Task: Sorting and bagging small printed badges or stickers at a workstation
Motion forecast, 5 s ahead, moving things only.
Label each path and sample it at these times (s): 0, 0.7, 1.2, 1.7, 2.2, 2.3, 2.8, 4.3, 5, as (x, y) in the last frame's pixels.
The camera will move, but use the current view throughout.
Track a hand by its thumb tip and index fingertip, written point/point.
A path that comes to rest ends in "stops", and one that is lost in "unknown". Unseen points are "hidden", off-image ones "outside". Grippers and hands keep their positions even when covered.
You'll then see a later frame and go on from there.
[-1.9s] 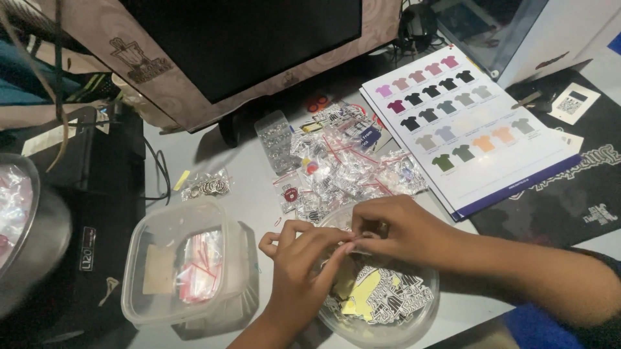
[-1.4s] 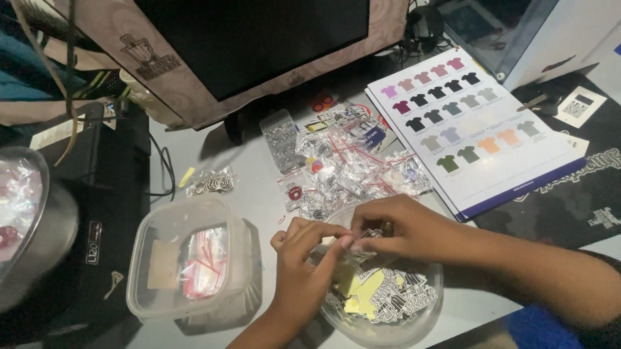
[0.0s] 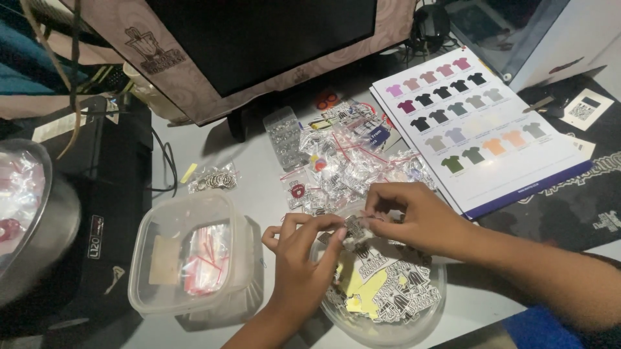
small clear zip bag: (353, 231) (353, 235) (350, 234) (352, 238) (352, 227) (356, 236) (334, 241) (358, 237) (360, 241)
black-and-white logo sticker: hidden hidden hidden hidden hidden hidden (386, 277) (385, 228) (378, 225)
left hand: (345, 233)/(345, 225) (344, 235)/(343, 225) (341, 231)/(343, 228) (350, 238)/(351, 226) (362, 252)/(342, 204) (375, 260)/(355, 219) (348, 247)/(345, 220) (364, 254)/(357, 222) (367, 260)/(364, 224)
right hand: (361, 224)/(370, 223) (361, 235)/(369, 233) (364, 225)/(361, 228) (359, 242)/(367, 241) (367, 227)/(354, 198) (364, 240)/(351, 203) (387, 299)/(381, 278) (378, 243)/(380, 249) (370, 239)/(363, 227)

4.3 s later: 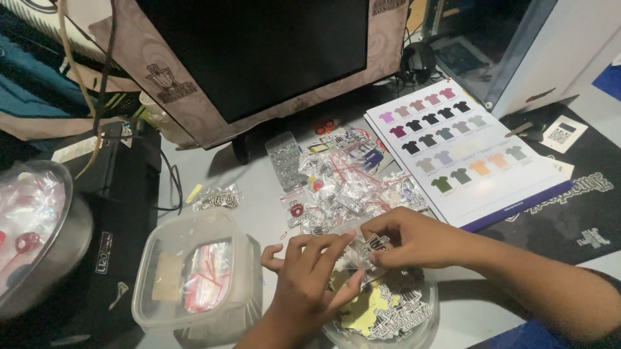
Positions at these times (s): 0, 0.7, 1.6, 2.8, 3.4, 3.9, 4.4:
black-and-white logo sticker: (376, 243) (369, 241) (363, 245) (351, 257) (352, 259) (341, 253) (342, 249)
left hand: (357, 269)/(350, 237) (360, 274)/(356, 239) (340, 249)/(338, 228) (347, 254)/(347, 251) (345, 252)/(346, 251) (328, 246)/(337, 233) (336, 249)/(336, 238)
right hand: (370, 257)/(372, 263) (363, 254)/(356, 242) (354, 248)/(361, 249) (355, 264)/(371, 261) (355, 257)/(365, 257) (355, 252)/(360, 249) (358, 242)/(359, 244)

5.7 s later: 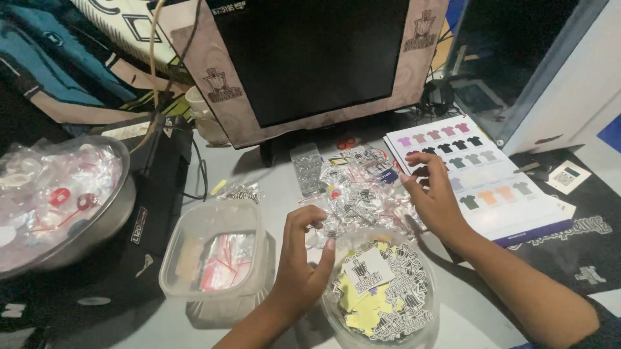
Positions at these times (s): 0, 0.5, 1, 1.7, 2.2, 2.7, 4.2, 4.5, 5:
small clear zip bag with red seal: hidden hidden (239, 257) (250, 216) (349, 252) (356, 255) (360, 270) (349, 261) (331, 255)
left hand: (329, 242)/(327, 218) (232, 247)/(234, 231) (232, 265)/(232, 264) (250, 218)/(256, 213) (345, 261)/(342, 244) (344, 258)/(346, 256) (361, 274)/(358, 278) (344, 271)/(341, 277) (330, 263)/(321, 272)
right hand: (404, 174)/(406, 161) (397, 191)/(393, 190) (397, 195)/(393, 193) (392, 199)/(387, 198) (363, 268)/(354, 252) (366, 273)/(360, 255) (364, 281)/(369, 275) (350, 270)/(362, 271) (333, 259)/(341, 266)

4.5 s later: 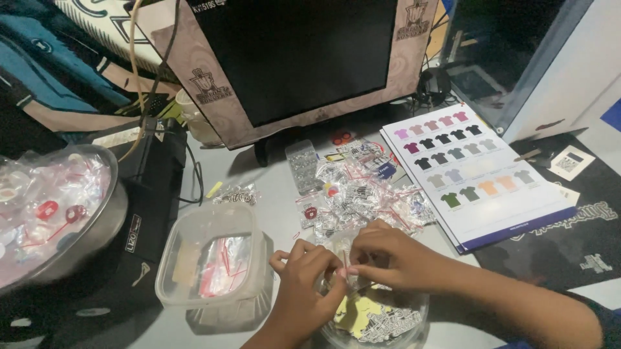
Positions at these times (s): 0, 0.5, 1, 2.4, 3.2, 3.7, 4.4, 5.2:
small clear zip bag with red seal: (346, 264) (328, 258) (335, 262) (334, 252) (335, 257) (335, 250) (338, 240) (336, 247)
left hand: (341, 274)/(339, 280) (327, 266)/(319, 276) (322, 270)/(317, 277) (349, 272)/(333, 238) (340, 267)/(336, 242) (347, 270)/(329, 234) (336, 258)/(325, 232) (348, 269)/(328, 237)
right hand: (347, 274)/(360, 273) (330, 262)/(339, 269) (345, 259)/(355, 264) (339, 256)/(334, 256) (338, 270)/(328, 269) (344, 248)/(335, 248) (353, 231)/(345, 240) (344, 255)/(334, 250)

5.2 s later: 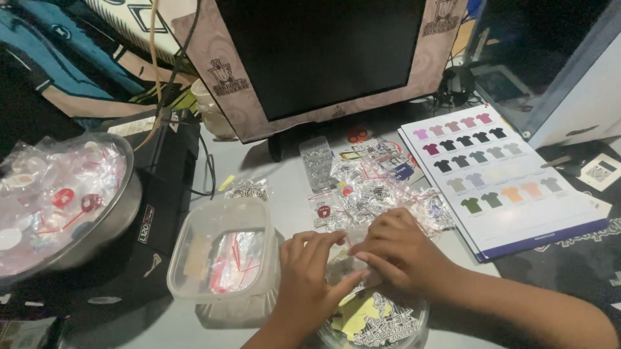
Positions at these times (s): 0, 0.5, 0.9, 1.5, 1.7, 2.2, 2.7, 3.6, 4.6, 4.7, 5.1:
small clear zip bag with red seal: (353, 250) (351, 253) (348, 254) (345, 255) (346, 255) (347, 257) (353, 264) (357, 267) (364, 271) (364, 271) (359, 269)
black-and-white logo sticker: hidden hidden hidden (370, 252) (371, 248) (362, 246) (364, 257) (369, 262) (372, 266) (372, 266) (364, 268)
left hand: (365, 274)/(345, 239) (359, 267)/(342, 239) (355, 268)/(342, 234) (357, 271)/(345, 237) (359, 271)/(345, 238) (360, 274)/(348, 240) (360, 272)/(354, 242) (361, 275)/(357, 246) (367, 275)/(361, 255) (366, 274)/(360, 255) (368, 273)/(358, 249)
right hand: (362, 259)/(351, 253) (369, 253)/(355, 248) (379, 276)/(377, 267) (368, 242)/(361, 246) (369, 242)/(369, 247) (364, 252)/(364, 246) (367, 260)/(376, 262) (367, 267)/(372, 267) (371, 270)/(388, 270) (370, 270)/(386, 271) (362, 270)/(372, 268)

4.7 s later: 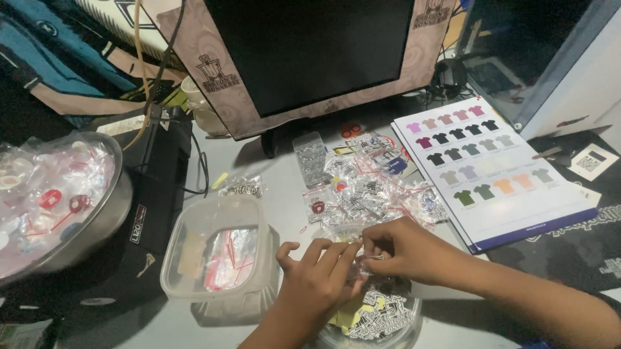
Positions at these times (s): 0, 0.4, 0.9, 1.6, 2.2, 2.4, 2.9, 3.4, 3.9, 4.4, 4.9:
small clear zip bag with red seal: (357, 266) (352, 264) (351, 263) (354, 266) (353, 265) (349, 261) (355, 260) (357, 265) (357, 264) (351, 254) (360, 262)
black-and-white logo sticker: (366, 261) (357, 263) (354, 263) (355, 266) (353, 265) (349, 262) (354, 260) (356, 264) (356, 264) (348, 255) (359, 262)
left hand: (360, 269)/(353, 250) (361, 268)/(350, 244) (362, 268)/(348, 239) (362, 269)/(352, 236) (366, 271)/(355, 245) (362, 269)/(347, 241) (365, 276)/(355, 245) (376, 283)/(355, 247) (377, 276)/(358, 248) (367, 270)/(344, 238) (372, 275)/(356, 247)
right hand: (364, 265)/(379, 265) (356, 265)/(365, 263) (354, 262)/(358, 257) (357, 261)/(349, 259) (354, 263)/(362, 262) (354, 251)/(346, 249) (352, 261)/(367, 260) (358, 263)/(373, 260) (358, 262)/(380, 260) (356, 254)/(366, 254) (357, 262)/(369, 259)

